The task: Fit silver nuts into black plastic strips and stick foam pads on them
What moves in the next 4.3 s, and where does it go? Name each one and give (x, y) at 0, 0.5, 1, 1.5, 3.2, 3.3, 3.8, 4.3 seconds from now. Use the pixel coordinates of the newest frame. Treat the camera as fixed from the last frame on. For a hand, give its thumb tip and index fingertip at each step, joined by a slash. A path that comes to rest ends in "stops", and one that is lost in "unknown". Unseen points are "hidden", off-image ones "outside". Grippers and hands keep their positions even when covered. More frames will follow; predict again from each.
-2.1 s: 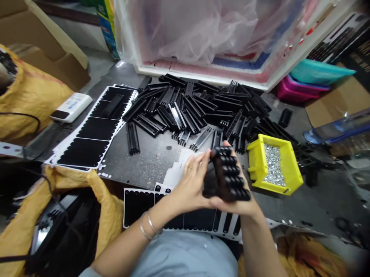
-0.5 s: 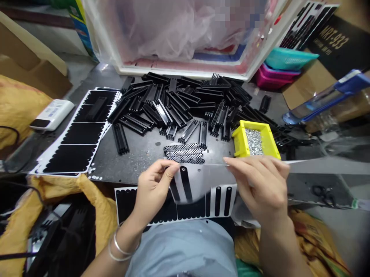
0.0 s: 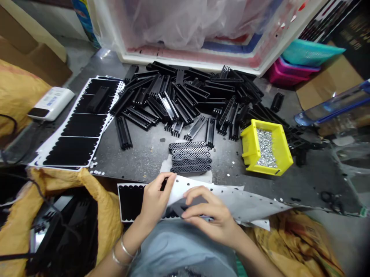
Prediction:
nearly empty white backing sheet: (223, 200) (190, 211) (188, 207) (196, 207) hidden (248, 213) hidden hidden
black foam pad: (180, 208) (184, 171) (185, 170) stops
black foam pad: (164, 205) (150, 217) (149, 213) (151, 211) (222, 167) (224, 163) (199, 169) (185, 163)
left hand: (174, 178)/(176, 179) (166, 175)/(170, 170) (172, 170)/(171, 176) (172, 170)/(169, 175) (206, 203)/(226, 185) (206, 194)/(228, 179) (187, 204)/(194, 172) (165, 164)/(170, 165)
right hand: (192, 211)/(187, 212) (180, 175)/(175, 173) (185, 173)/(179, 172) (206, 167)/(200, 166) unknown

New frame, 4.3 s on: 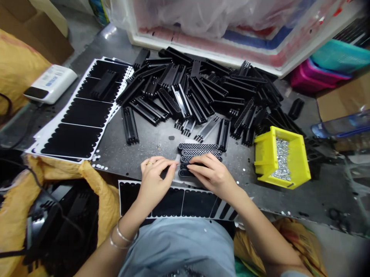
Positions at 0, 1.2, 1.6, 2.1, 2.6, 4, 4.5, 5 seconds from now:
sheet of black foam pads: (178, 202) (178, 202) (178, 202) (185, 202) (179, 201) (184, 202) (171, 203) (169, 204)
black foam pad: hidden hidden (241, 210) (244, 202) (253, 172) (197, 160) stops
black foam pad: hidden hidden hidden hidden hidden (230, 204) (227, 204) (238, 211)
left hand: (173, 165)/(178, 166) (181, 164)/(179, 169) (208, 187)/(211, 179) (236, 188)/(237, 191) (227, 185)/(228, 181) (193, 177)/(197, 175) (212, 202)/(224, 193) (211, 201)/(223, 194)
right hand: (194, 172)/(186, 168) (217, 167)/(212, 165) (242, 194)/(237, 187) (240, 195)/(244, 183) (252, 178)/(257, 164) (238, 184)/(232, 176) (229, 204)/(226, 191) (241, 219)/(237, 220)

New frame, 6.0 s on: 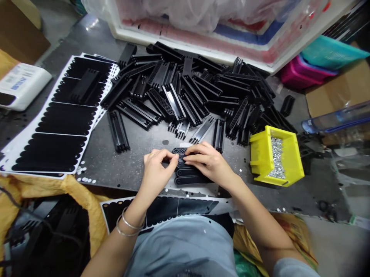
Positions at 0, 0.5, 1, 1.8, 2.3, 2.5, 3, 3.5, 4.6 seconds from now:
black foam pad: (191, 173) (191, 173) (191, 173) (191, 173) (191, 173) (191, 173) (191, 173) (183, 172) hidden
black foam pad: (188, 159) (195, 158) (197, 158) (197, 158) (197, 158) (197, 158) (197, 158) hidden hidden
black foam pad: hidden hidden (214, 210) (256, 193) (182, 151) (182, 152) (193, 151) hidden hidden
left hand: (177, 156)/(175, 163) (176, 155)/(174, 162) (206, 210)/(215, 205) (208, 213)/(219, 208) (170, 148)/(175, 149) (173, 150)/(175, 151) (174, 149)/(174, 152) (150, 153)/(156, 139) unknown
right hand: (189, 163)/(184, 162) (212, 157)/(207, 156) (224, 212)/(217, 204) (252, 197)/(254, 187) (179, 155)/(180, 155) (180, 155)/(179, 156) (208, 150)/(204, 152) (173, 191)/(175, 153) (217, 178)/(209, 166)

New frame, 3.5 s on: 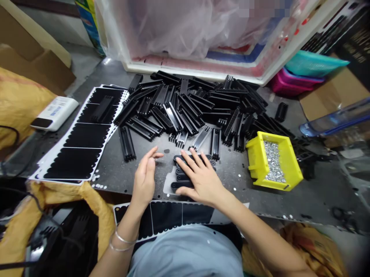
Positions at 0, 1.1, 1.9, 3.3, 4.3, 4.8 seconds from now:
bunch of black plastic strips: hidden hidden (189, 161) (193, 187) (193, 184) (193, 183)
right hand: (174, 194)/(175, 159) (214, 181)/(206, 170) (201, 184)/(197, 179) (169, 156)/(173, 153) unknown

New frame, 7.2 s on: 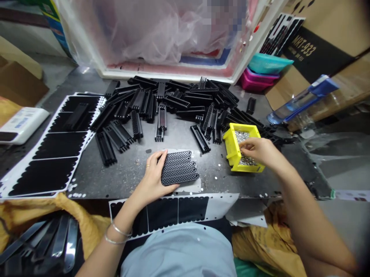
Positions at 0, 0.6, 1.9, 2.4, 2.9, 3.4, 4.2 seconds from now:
pinch of silver nuts: (243, 149) (171, 163) (175, 165) stops
left hand: (177, 183)/(169, 149) (175, 187)/(166, 153) (157, 165)/(161, 157) (158, 164)/(161, 160) (154, 167)/(163, 156) (154, 166)/(163, 158) (163, 171)/(172, 167)
right hand: (242, 149)/(237, 148) (176, 172)/(168, 166) (189, 158)/(186, 156) (193, 161)/(190, 158) (189, 163)/(183, 159) (193, 165)/(186, 162) (197, 175)/(191, 164)

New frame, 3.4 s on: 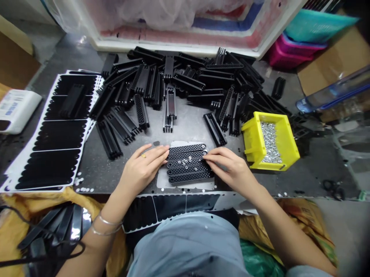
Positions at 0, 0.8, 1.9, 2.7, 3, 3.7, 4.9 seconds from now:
left hand: (164, 161)/(173, 153) (174, 167)/(184, 164) (170, 169)/(175, 162) (178, 162)/(183, 158) (176, 161)/(178, 160) (171, 176)/(174, 169) (174, 183)/(173, 167)
right hand: (208, 163)/(200, 159) (212, 173)/(205, 161) (213, 177)/(209, 170) (202, 172)/(199, 171) (215, 180)/(213, 175) (215, 183)/(211, 177) (179, 171)/(178, 173)

